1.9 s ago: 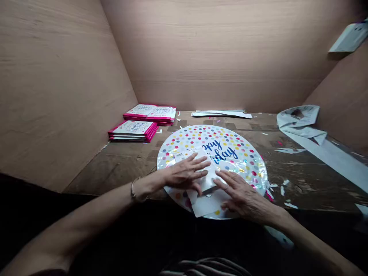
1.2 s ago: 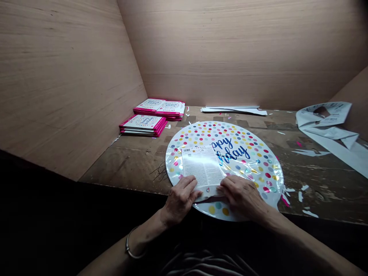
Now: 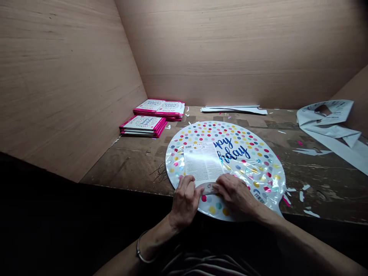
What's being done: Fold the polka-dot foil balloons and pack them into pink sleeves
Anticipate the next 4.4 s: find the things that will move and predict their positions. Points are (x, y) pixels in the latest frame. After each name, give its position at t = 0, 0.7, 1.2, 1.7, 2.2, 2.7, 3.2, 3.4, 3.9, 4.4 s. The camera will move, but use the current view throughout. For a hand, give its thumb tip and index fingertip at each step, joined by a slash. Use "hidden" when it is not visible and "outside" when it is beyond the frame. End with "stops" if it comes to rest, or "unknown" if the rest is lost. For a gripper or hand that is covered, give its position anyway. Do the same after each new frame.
pink and white birthday balloon package: (203, 166) (193, 186) (236, 232) outside outside (192, 230) (195, 185) (206, 185) (221, 180) (217, 185)
left hand: (199, 188)/(198, 192) (191, 232)/(204, 220) (262, 191)/(252, 179) outside/(297, 262) outside/(282, 255) (206, 179)/(205, 177) (203, 149)/(200, 150) (214, 149)/(209, 151) (229, 144)/(224, 144) (224, 152)/(219, 152)
right hand: (216, 185)/(219, 189) (222, 217)/(208, 211) (288, 193)/(264, 194) (298, 263)/(273, 223) outside (225, 191)/(217, 182) (216, 150)/(210, 145) (223, 156)/(216, 158) (239, 149)/(230, 148) (238, 158)/(229, 160)

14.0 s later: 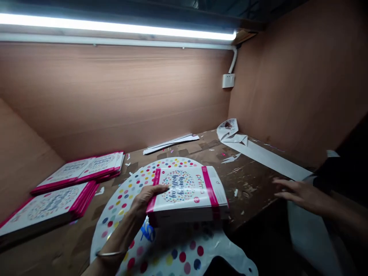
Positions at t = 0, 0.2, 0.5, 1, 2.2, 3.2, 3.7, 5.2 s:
thick stack of pink and white sleeves: (187, 193) (157, 208) (140, 223) (140, 219) (143, 214) (140, 215) (139, 224) (150, 220)
thin bunch of flat sleeves: hidden hidden hidden hidden hidden (128, 204) (117, 202) hidden
left hand: (170, 189)/(170, 188) (136, 212)/(139, 207) (114, 231)/(118, 230) (108, 226)/(98, 226) (134, 253)/(133, 213) (127, 251)/(127, 211) (98, 250)/(121, 205) unknown
right hand: (276, 192)/(269, 184) (263, 194)/(257, 188) (182, 190)/(182, 190) (170, 185)/(170, 187) (177, 195)/(180, 200) (165, 187)/(170, 181) (157, 174)/(160, 173) (173, 199)/(179, 199)

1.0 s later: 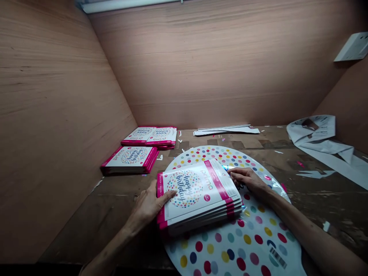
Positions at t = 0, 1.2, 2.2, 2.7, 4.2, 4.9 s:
thick stack of pink and white sleeves: (198, 195) (204, 193) (206, 195) (209, 205) (202, 198) (204, 197)
thin bunch of flat sleeves: hidden hidden (210, 186) (206, 181) hidden (92, 230)
left hand: (173, 189)/(162, 184) (193, 223)/(191, 187) (189, 219)/(188, 183) (168, 207)/(186, 177) unknown
right hand: (231, 174)/(227, 175) (243, 190)/(241, 195) (237, 178)/(241, 173) (233, 162)/(234, 161) (231, 190)/(235, 192) (232, 172)/(239, 176)

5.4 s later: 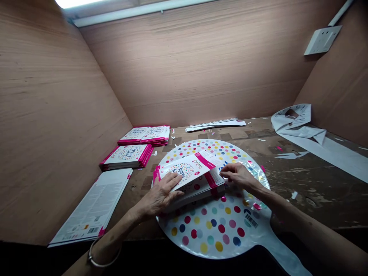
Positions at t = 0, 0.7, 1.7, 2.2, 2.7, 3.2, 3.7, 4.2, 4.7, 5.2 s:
thick stack of pink and white sleeves: (190, 178) (190, 178) (193, 180) (197, 182) (184, 187) stops
thin bunch of flat sleeves: hidden (190, 169) (94, 160) (84, 217) (104, 209) (155, 228) (142, 241) (156, 248) (102, 189) (96, 208)
left hand: (181, 192)/(183, 177) (182, 200)/(183, 180) (74, 175)/(86, 170) (65, 222)/(73, 219) (75, 230)/(95, 214) (142, 220)/(150, 209) (147, 224)/(158, 210) (152, 245)/(161, 229) (113, 224)/(116, 213) (115, 235)/(111, 227)
right hand: (222, 174)/(222, 175) (223, 175)/(224, 175) (220, 167)/(220, 169) (222, 171)/(221, 175) (158, 190)/(167, 190) (185, 188)/(197, 189) (192, 174)/(193, 180) (157, 202)/(157, 204) (143, 193)/(140, 175) (119, 210)/(119, 196)

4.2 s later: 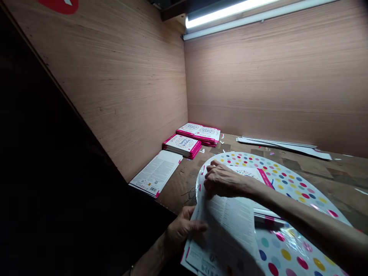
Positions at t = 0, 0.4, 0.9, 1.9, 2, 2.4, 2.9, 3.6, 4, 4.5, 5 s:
thick stack of pink and white sleeves: (260, 192) (260, 192) (260, 192) (260, 192) (260, 192) (260, 192) (246, 184) stops
thin bunch of flat sleeves: (223, 230) (197, 159) (177, 171) (156, 173) (157, 172) (157, 167) (161, 169) stops
left hand: (206, 224)/(212, 216) (181, 189)/(182, 182) (174, 198)/(171, 190) (154, 172)/(149, 170) unknown
right hand: (211, 191)/(210, 193) (218, 177)/(210, 161) (186, 181)/(185, 171) (256, 195)/(252, 193) (273, 199)/(268, 196) (294, 200)/(291, 199) (277, 191)/(276, 195) (242, 175)/(242, 169) (242, 176)/(243, 173) (246, 175)/(247, 171) (248, 190)/(245, 173)

